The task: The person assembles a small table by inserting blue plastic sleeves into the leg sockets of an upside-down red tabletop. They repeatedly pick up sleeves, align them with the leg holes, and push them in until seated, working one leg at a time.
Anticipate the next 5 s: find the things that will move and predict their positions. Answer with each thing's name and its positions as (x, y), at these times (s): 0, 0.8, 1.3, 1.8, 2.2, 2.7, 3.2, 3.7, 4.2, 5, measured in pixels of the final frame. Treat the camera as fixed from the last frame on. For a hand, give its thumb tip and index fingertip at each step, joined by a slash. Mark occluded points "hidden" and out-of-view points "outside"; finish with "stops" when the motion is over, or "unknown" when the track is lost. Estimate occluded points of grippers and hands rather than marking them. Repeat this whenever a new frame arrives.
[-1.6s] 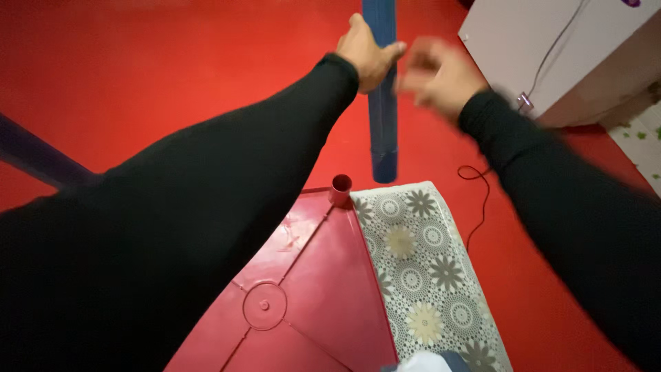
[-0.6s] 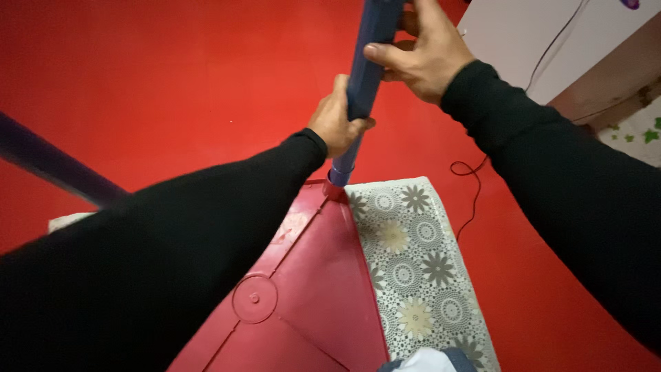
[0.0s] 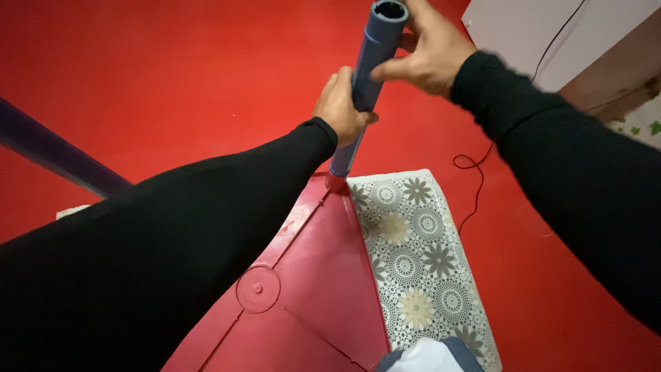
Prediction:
blue plastic table leg: (364, 95) (363, 107) (362, 105) (373, 72) (359, 100) (370, 63) (358, 101) (352, 96) (365, 68) (355, 91)
left hand: (373, 119)/(354, 86) (381, 106)/(373, 66) (389, 83)/(373, 60) (397, 91)/(357, 59) (378, 82)/(372, 55) (387, 77)/(354, 52) (379, 86)/(370, 56) (377, 76)/(356, 58) (386, 83)/(346, 51) (375, 70)/(351, 45)
right hand: (368, 80)/(374, 8) (367, 63)/(383, 12) (378, 64)/(372, 14) (381, 63)/(359, 22) (368, 53)/(385, 8) (380, 53)/(363, 14) (362, 64)/(375, 4) (364, 53)/(358, 12) (373, 60)/(356, 14) (358, 41)/outside

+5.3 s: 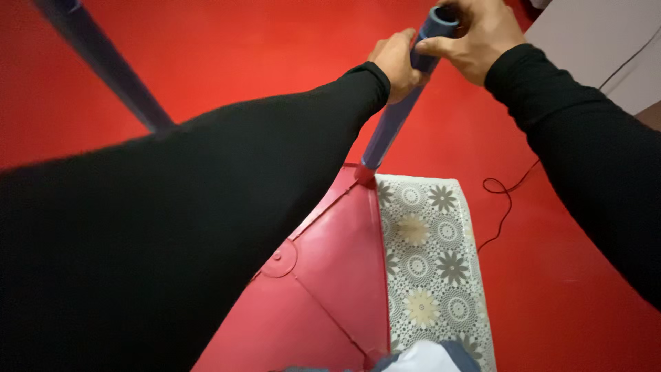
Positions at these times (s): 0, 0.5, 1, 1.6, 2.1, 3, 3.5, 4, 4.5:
blue plastic table leg: (403, 98) (431, 106) stops
blue plastic table leg: hidden (114, 261) (98, 248) (79, 223) outside outside outside outside outside
left hand: (427, 76)/(412, 39) (139, 212)/(118, 212) (129, 269)/(105, 249) (117, 256)/(96, 227) (27, 369)/outside outside outside outside outside
right hand: (423, 47)/(435, 20) (346, 92)/(367, 70) (169, 264)/(204, 218) (118, 237)/(159, 205) outside outside outside outside unknown

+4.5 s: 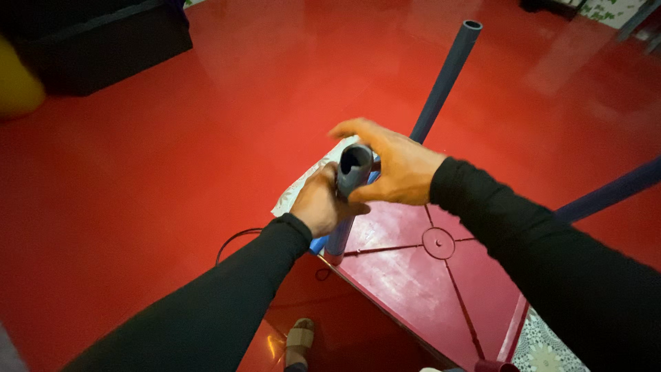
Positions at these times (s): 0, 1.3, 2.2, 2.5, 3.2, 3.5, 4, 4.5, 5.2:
blue plastic table leg: (345, 202) (341, 209) (328, 215) (328, 215) (328, 215) (328, 215) hidden hidden hidden
blue plastic table leg: (319, 244) (319, 244) (319, 244) (319, 244) (328, 140) (368, 67) outside outside outside
left hand: (364, 211)/(351, 176) (356, 208)/(359, 183) (325, 189)/(318, 170) (319, 209)/(318, 200) (317, 210)/(309, 206) (336, 185)/(343, 173) (578, 211)/(582, 177) outside outside
right hand: (346, 199)/(330, 133) (340, 197)/(339, 158) (352, 198)/(360, 153) (330, 203)/(355, 174) (336, 196)/(358, 182) (372, 133)/(385, 137) (620, 160)/(647, 126) outside outside

